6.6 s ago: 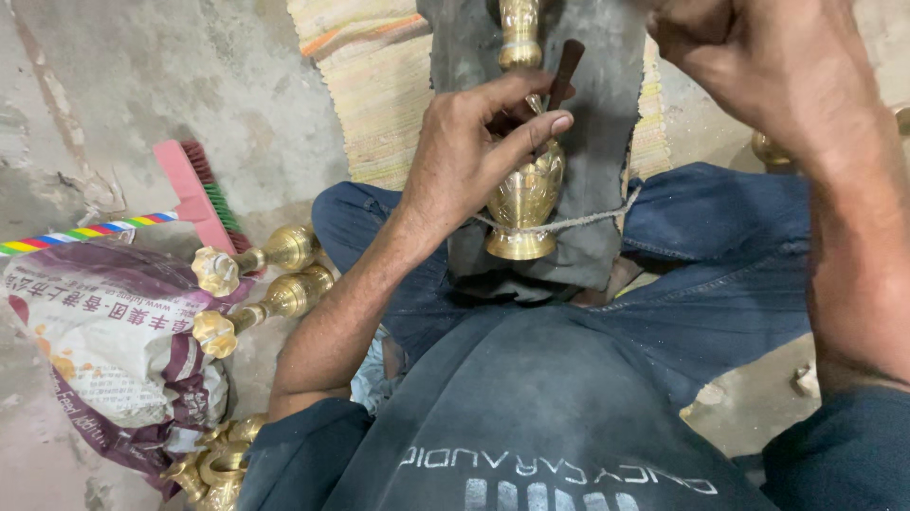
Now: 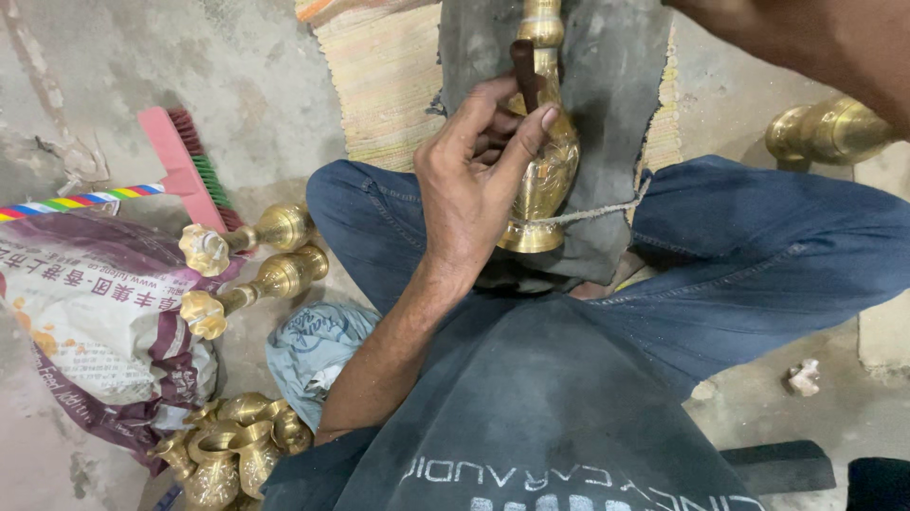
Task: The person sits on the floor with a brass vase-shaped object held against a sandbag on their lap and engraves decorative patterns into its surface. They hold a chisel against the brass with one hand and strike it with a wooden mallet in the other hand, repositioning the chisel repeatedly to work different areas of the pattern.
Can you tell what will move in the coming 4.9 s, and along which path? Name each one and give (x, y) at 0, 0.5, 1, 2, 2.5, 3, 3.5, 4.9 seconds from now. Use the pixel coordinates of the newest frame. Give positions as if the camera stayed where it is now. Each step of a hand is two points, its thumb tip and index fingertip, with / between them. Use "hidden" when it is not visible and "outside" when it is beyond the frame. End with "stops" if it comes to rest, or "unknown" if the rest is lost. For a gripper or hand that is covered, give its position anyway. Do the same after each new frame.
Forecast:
dark metal chisel: (528, 82) (524, 92) (525, 92) (524, 91) (529, 70) (522, 64) (509, 59) (518, 72)
left hand: (547, 121)/(528, 91) (542, 119)/(523, 88) (545, 120)/(526, 88) (539, 113)/(521, 88) (546, 99)/(526, 68) (542, 95)/(523, 59) (533, 89)/(509, 52) (537, 96)/(516, 63)

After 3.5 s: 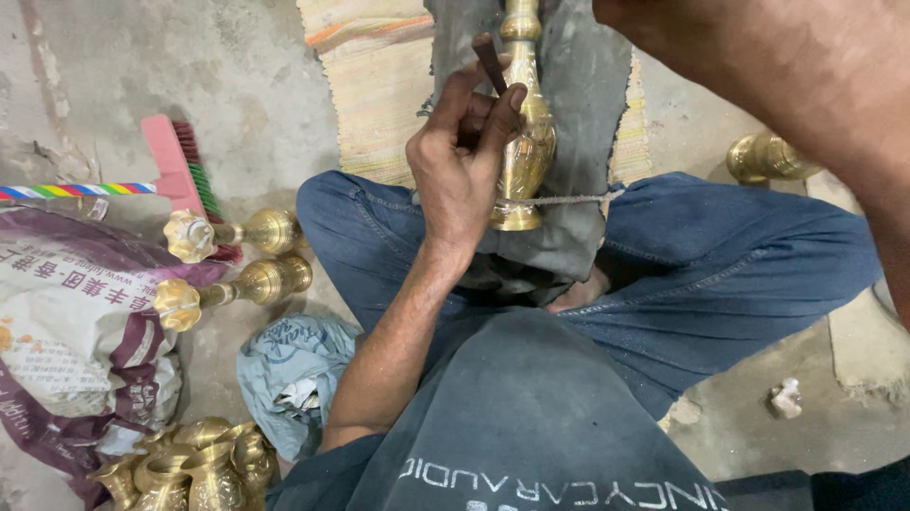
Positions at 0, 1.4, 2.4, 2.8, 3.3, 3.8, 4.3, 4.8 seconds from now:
dark metal chisel: (495, 74) (503, 85) (495, 94) (492, 101) (494, 107) (496, 105) (501, 110) (516, 115)
wooden block mallet: hidden outside outside (608, 3) outside (605, 10) (618, 12) (625, 29)
left hand: (516, 101)/(494, 68) (520, 107)/(501, 77) (515, 116)/(497, 88) (514, 121)/(494, 86) (516, 126)/(493, 94) (515, 124)/(493, 93) (519, 128)/(499, 92) (530, 129)/(507, 111)
right hand: (628, 5)/(650, 5) outside (630, 7)/outside (622, 13)/outside (622, 17)/outside (627, 9)/outside (626, 14)/outside (646, 34)/outside

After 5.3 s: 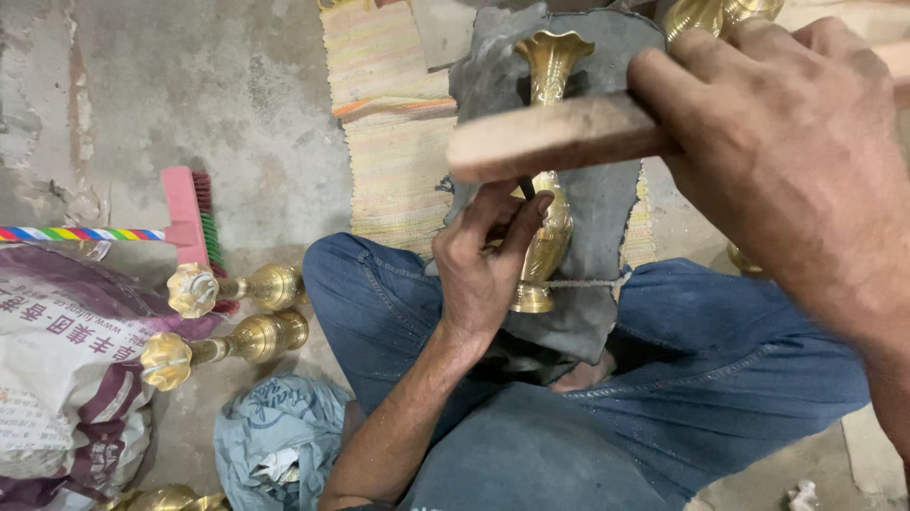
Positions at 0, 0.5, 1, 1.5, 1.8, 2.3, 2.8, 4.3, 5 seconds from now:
dark metal chisel: (528, 189) (528, 191) (532, 204) (529, 204) (530, 213) stops
wooden block mallet: (640, 125) (631, 120) (640, 143) (633, 140) (633, 157) (638, 155) (629, 147) stops
left hand: (545, 206)/(526, 182) (543, 212)/(520, 192) (547, 220)/(530, 202) (544, 224)/(526, 197) (541, 227)/(524, 206) (544, 230)/(526, 216) (543, 230)/(524, 202) (540, 232)/(526, 209) (542, 233)/(526, 215)
right hand: (657, 134)/(678, 96) (665, 137)/(668, 91) (667, 144)/(671, 103) (660, 149)/(671, 106) (661, 159)/(665, 114) (674, 150)/(670, 108) (670, 156)/(677, 129) (678, 154)/(672, 114) (662, 162)/(668, 121)

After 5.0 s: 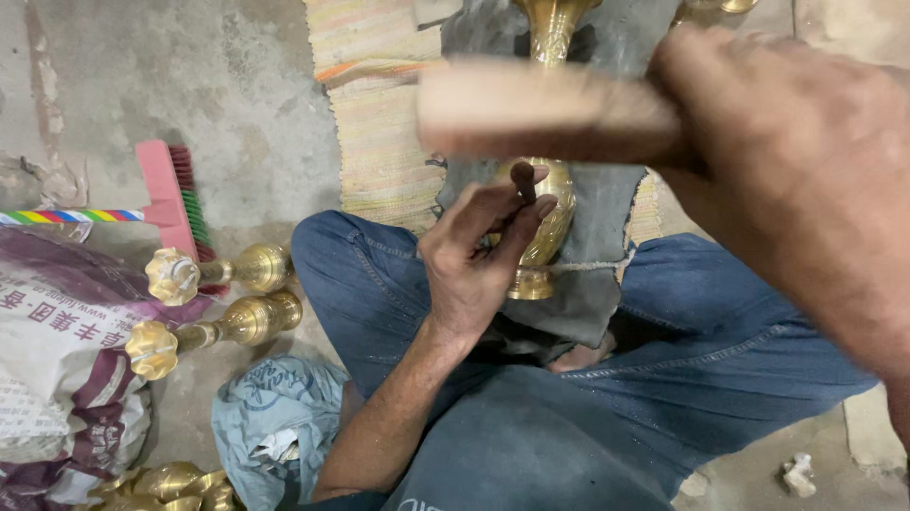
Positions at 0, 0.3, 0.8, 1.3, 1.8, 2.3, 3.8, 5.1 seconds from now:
dark metal chisel: (526, 186) (526, 193) (526, 191) (528, 198) (463, 106) (494, 173) (543, 184) (549, 187)
wooden block mallet: (633, 119) (640, 128) (632, 119) (637, 140) (557, 125) (574, 140) (635, 131) (645, 129)
left hand: (540, 209)/(523, 189) (541, 213)/(527, 193) (539, 215)/(522, 194) (536, 211)/(519, 186) (473, 111)/(474, 84) (513, 188)/(494, 149) (550, 209)/(538, 182) (554, 214)/(544, 175)
right hand: (673, 130)/(681, 84) (675, 138)/(678, 89) (677, 129)/(672, 95) (673, 146)/(676, 105) (533, 211)/(568, 123) (556, 196)/(575, 149) (684, 126)/(692, 95) (662, 139)/(675, 84)

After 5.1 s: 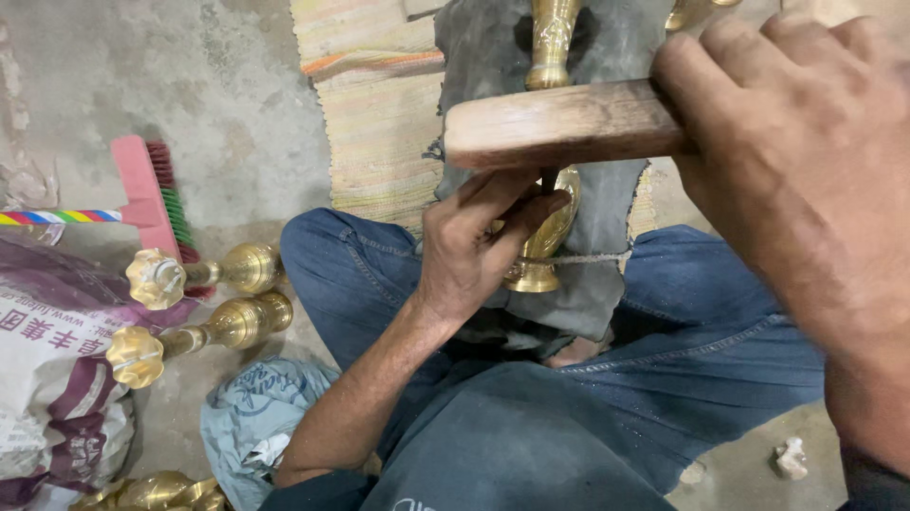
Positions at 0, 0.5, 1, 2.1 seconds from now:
wooden block mallet: (647, 119) (659, 92) (645, 125) (641, 132)

